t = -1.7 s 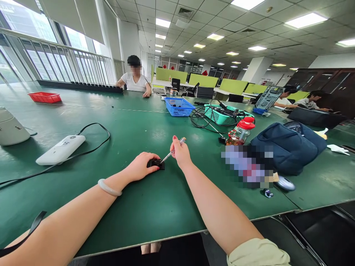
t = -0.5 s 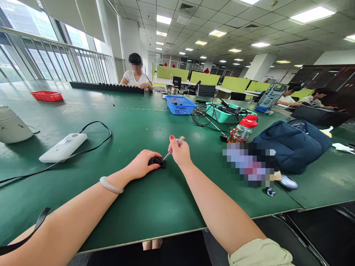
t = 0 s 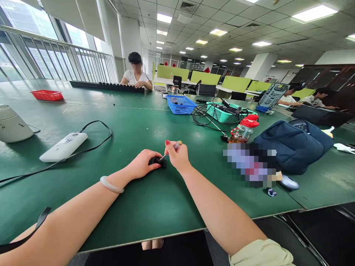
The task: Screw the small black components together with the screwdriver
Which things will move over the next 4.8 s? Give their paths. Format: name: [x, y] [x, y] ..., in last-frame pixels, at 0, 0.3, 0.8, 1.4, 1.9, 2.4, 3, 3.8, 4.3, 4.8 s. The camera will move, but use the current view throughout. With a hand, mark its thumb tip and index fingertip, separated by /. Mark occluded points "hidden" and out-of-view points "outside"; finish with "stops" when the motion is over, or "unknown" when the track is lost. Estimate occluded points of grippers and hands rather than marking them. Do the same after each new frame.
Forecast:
clear-handled screwdriver: [171, 151] [170, 151] [161, 157] [163, 155] [170, 150] [143, 184] [171, 149] [170, 150] [150, 176] [170, 152]
right hand: [166, 139]/[167, 156] [164, 142]/[168, 158] [149, 155]/[163, 165] [152, 150]/[160, 163] [163, 140]/[164, 156] [130, 188]/[146, 178] [162, 140]/[163, 157] [161, 141]/[164, 157] [135, 175]/[153, 174] [160, 144]/[164, 159]

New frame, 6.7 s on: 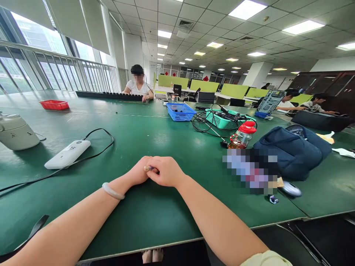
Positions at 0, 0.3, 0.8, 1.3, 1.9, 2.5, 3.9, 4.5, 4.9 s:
clear-handled screwdriver: [150, 168] [158, 158] [169, 151] [165, 153] [165, 154] [163, 155] [168, 151] stops
left hand: [157, 168]/[156, 171] [159, 168]/[160, 166] [160, 169]/[162, 163] [159, 170]/[162, 163] [159, 170]/[161, 165] [159, 170]/[160, 166] [159, 169]/[161, 162] stops
right hand: [146, 172]/[146, 171] [154, 157]/[154, 156] [167, 147]/[171, 137] [162, 153]/[164, 142] [162, 155]/[159, 146] [161, 156]/[158, 149] [169, 146]/[171, 141] stops

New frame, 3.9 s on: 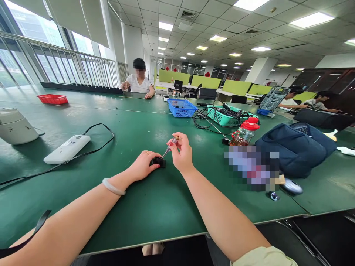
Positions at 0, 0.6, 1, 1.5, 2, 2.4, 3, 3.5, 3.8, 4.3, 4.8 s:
clear-handled screwdriver: [169, 148] [170, 147] [170, 148] [170, 148] [169, 148] [158, 154] [155, 171] [170, 151] [175, 148] stops
right hand: [170, 142]/[172, 137] [170, 144]/[171, 137] [169, 144]/[171, 138] [170, 144]/[172, 138] [169, 145]/[170, 139] [157, 155]/[153, 150] [155, 171]/[149, 173] [170, 150]/[171, 143] [175, 144]/[177, 139] [174, 146]/[178, 138] [173, 146]/[177, 137]

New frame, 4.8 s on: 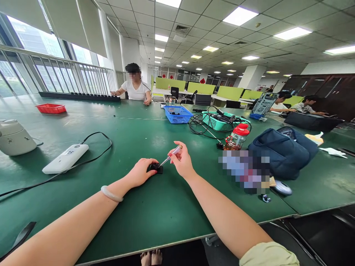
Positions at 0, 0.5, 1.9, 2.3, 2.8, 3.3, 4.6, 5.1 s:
clear-handled screwdriver: [171, 156] [171, 155] [172, 154] [172, 155] [172, 156] [170, 157] [159, 178] [165, 165]
right hand: [169, 152]/[173, 143] [169, 153]/[172, 147] [172, 151]/[175, 145] [173, 150]/[177, 146] [171, 150]/[176, 150] [169, 153]/[173, 154] [153, 177]/[158, 179] [158, 166]/[163, 167]

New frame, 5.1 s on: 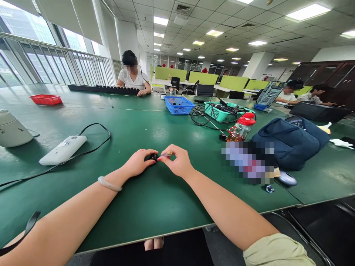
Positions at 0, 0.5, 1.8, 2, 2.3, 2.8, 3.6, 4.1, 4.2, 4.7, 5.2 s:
clear-handled screwdriver: [165, 156] [167, 153] [171, 148] [171, 149] [172, 149] [172, 150] [172, 149] [171, 150] [171, 151] [170, 156] [169, 156]
right hand: [158, 157]/[163, 158] [161, 152]/[167, 153] [170, 143]/[174, 146] [171, 143]/[174, 145] [171, 143]/[174, 146] [169, 148]/[170, 151] [172, 143]/[175, 145] [175, 148]/[176, 142] [175, 148]/[176, 144] [177, 158]/[178, 156] [176, 159]/[178, 157]

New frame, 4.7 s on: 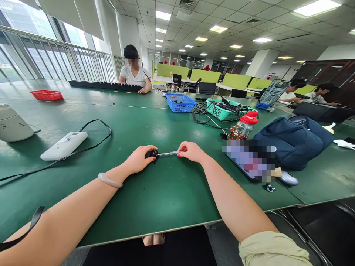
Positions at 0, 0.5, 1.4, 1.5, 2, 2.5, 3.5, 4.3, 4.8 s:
clear-handled screwdriver: [171, 154] [170, 154] [173, 145] [173, 144] [169, 148] [168, 148] [160, 152] [166, 148] [170, 147]
larger black plastic component: [151, 154] [150, 154] [152, 155] [152, 155] [152, 156] [154, 158] [155, 158] stops
left hand: [155, 157]/[157, 150] [155, 157]/[157, 150] [156, 157]/[154, 138] [155, 158]/[154, 139] [155, 159]/[158, 147] [156, 163]/[158, 154] [156, 163]/[158, 155] [157, 163]/[160, 154] [158, 162]/[160, 154]
right hand: [178, 155]/[179, 154] [177, 156]/[179, 154] [178, 144]/[179, 148] [178, 143]/[179, 146] [170, 148]/[170, 148] [170, 146]/[168, 142] [163, 154]/[158, 146] [169, 145]/[167, 135] [174, 144]/[173, 134]

